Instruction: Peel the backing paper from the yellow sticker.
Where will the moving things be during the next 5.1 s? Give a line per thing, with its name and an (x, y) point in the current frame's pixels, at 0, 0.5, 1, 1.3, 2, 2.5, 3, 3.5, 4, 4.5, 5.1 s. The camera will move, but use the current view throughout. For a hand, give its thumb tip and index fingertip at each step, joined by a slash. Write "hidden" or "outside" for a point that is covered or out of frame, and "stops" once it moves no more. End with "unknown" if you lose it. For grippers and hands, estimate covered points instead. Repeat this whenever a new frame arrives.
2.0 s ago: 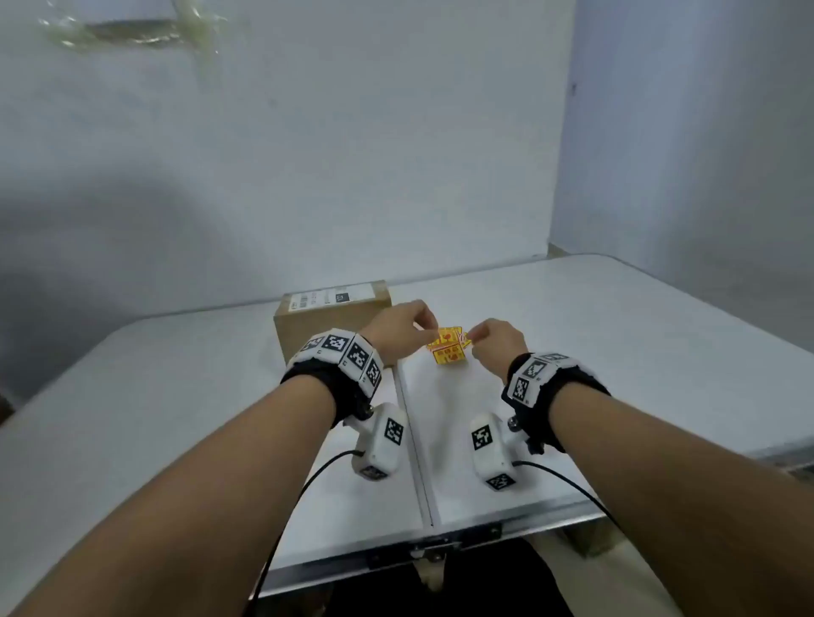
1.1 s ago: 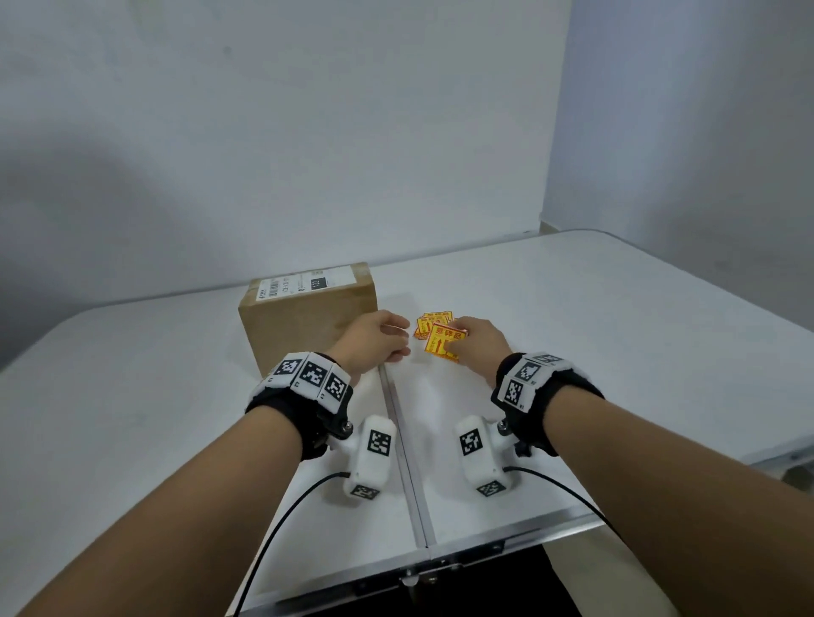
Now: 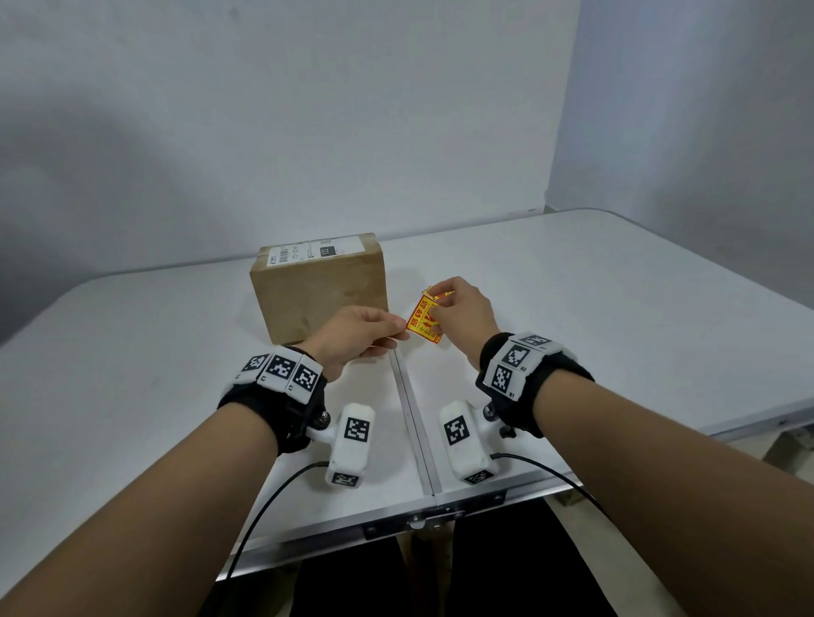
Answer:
yellow fragile sticker: (425, 319) (429, 320) (422, 317) (409, 305) (414, 319) (415, 332) (416, 330) (413, 331) (417, 327) stops
left hand: (405, 321)/(408, 327) (407, 326)/(409, 334) (406, 321)/(408, 327) (405, 312)/(407, 316) (413, 308)/(414, 317) (420, 302)/(419, 318) (412, 312)/(411, 320) (412, 308)/(412, 317) (410, 314)/(415, 318) (419, 303)/(414, 315) (412, 304)/(416, 314)
right hand: (438, 308)/(431, 292) (440, 308)/(431, 293) (438, 308)/(429, 286) (421, 303)/(413, 307) (416, 313)/(416, 317) (421, 315)/(418, 321) (423, 319)/(419, 324) (415, 293)/(420, 314) (421, 307)/(421, 312) (421, 312)/(423, 319) (424, 313)/(424, 316)

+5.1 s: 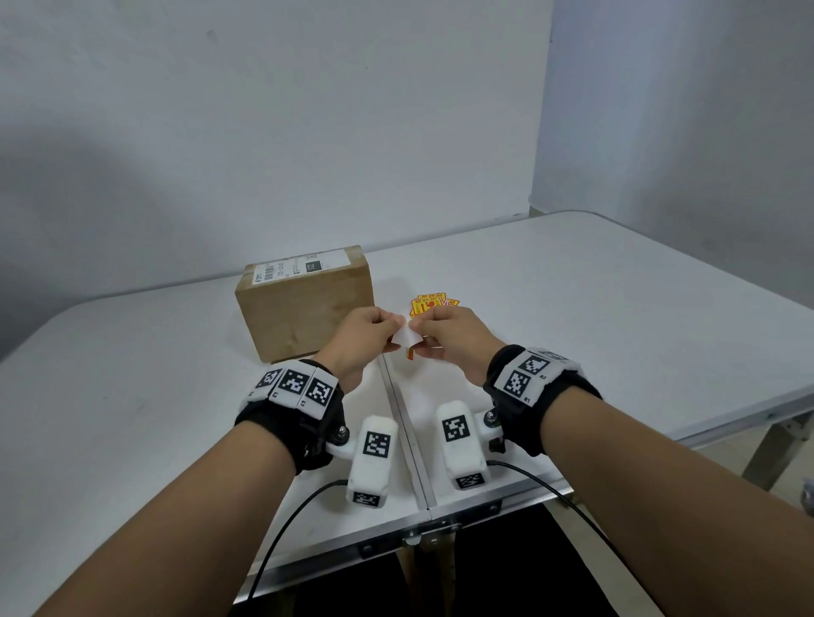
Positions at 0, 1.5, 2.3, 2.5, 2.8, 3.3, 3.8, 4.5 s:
yellow fragile sticker: (410, 340) (416, 341) (424, 316) (423, 318) (424, 332) (427, 328) (429, 326) (430, 320)
left hand: (400, 315)/(404, 325) (414, 313)/(412, 323) (411, 304)/(414, 308) (411, 304)/(410, 309) (425, 309)/(417, 322) (412, 317)/(411, 324) (410, 318)/(408, 325) (403, 315)/(404, 320)
right hand: (412, 324)/(412, 326) (417, 316)/(411, 320) (434, 289)/(416, 307) (425, 295)/(418, 308) (424, 315)/(427, 321) (429, 316)/(421, 319) (437, 314)/(433, 318) (440, 309)/(437, 314)

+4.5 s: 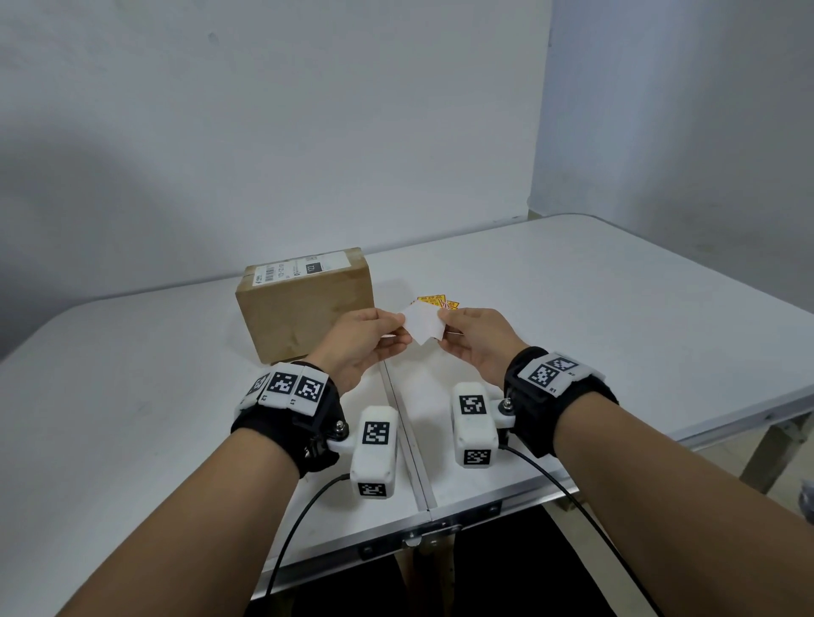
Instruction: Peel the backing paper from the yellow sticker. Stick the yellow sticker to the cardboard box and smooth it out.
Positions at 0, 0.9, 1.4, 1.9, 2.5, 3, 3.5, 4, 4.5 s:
yellow fragile sticker: (430, 322) (434, 321) (442, 325) (441, 335) (471, 327) (455, 305) (433, 300) (330, 291) (297, 301)
white backing paper: (415, 321) (414, 323) (414, 328) (404, 337) (424, 339) (442, 341) hidden hidden hidden
left hand: (402, 317)/(404, 322) (417, 333)/(415, 336) (400, 335)/(397, 339) (388, 337)/(384, 340) (406, 321)/(395, 319) (465, 315)/(454, 297) (413, 299)/(409, 299) (315, 292)/(319, 289) (273, 301)/(277, 303)
right hand: (440, 311)/(437, 316) (438, 309)/(439, 312) (449, 317)/(454, 322) (446, 325)/(454, 328) (478, 318)/(486, 322) (469, 301)/(467, 302) (437, 294)/(435, 298) (347, 268)/(352, 272) (309, 282)/(306, 282)

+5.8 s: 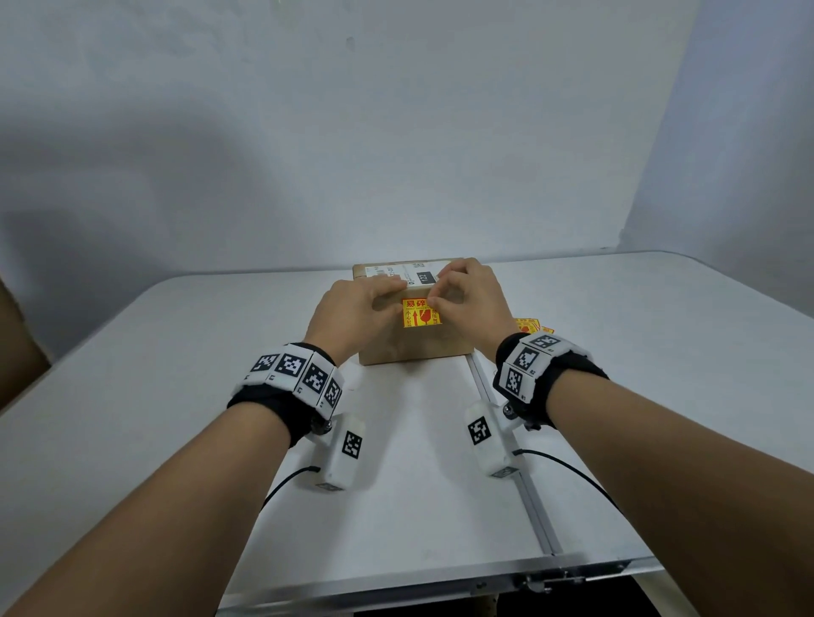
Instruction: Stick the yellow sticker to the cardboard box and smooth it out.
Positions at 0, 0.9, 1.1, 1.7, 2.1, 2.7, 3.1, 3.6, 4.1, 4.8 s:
left hand: (400, 304)/(404, 281) (407, 297)/(403, 289) (407, 298)/(403, 290) (408, 298)/(403, 292) (406, 297)/(402, 290) (421, 293)/(413, 283) (421, 295)/(412, 281) (425, 322)/(412, 274) (408, 314)/(409, 283) (400, 286)/(409, 279)
right hand: (429, 300)/(430, 301) (427, 300)/(430, 301) (432, 305)/(435, 304) (418, 299)/(424, 279) (432, 297)/(427, 277) (429, 311)/(431, 284) (428, 320)/(430, 281) (433, 317)/(430, 279) (432, 314)/(430, 278) (431, 294)/(428, 278)

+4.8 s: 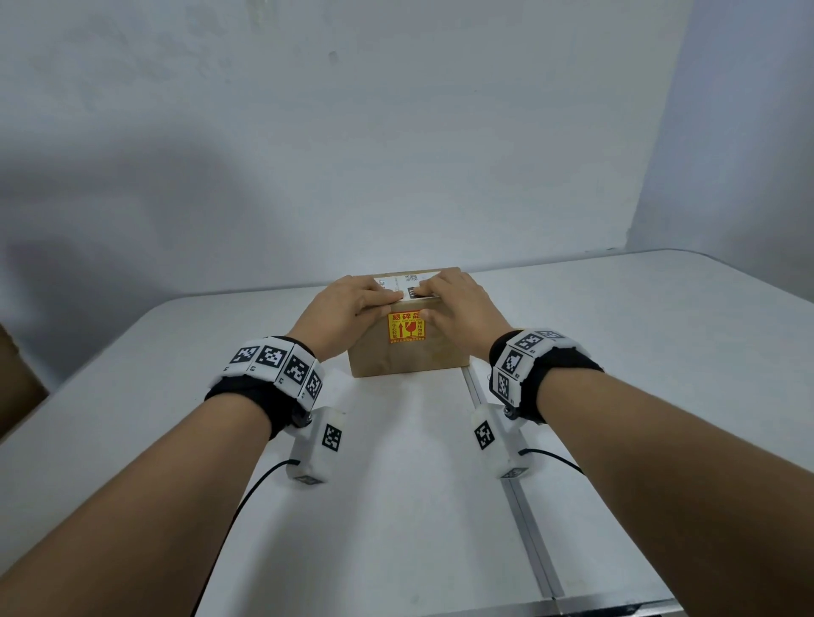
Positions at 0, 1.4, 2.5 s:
yellow fragile sticker: (406, 327) (403, 275) (398, 245)
brown cardboard box: (407, 326) (406, 289) (404, 275)
left hand: (388, 304)/(399, 294) (384, 286)/(393, 253) (389, 277)/(381, 257)
right hand: (422, 310)/(419, 292) (445, 255)/(448, 262) (439, 236)/(445, 244)

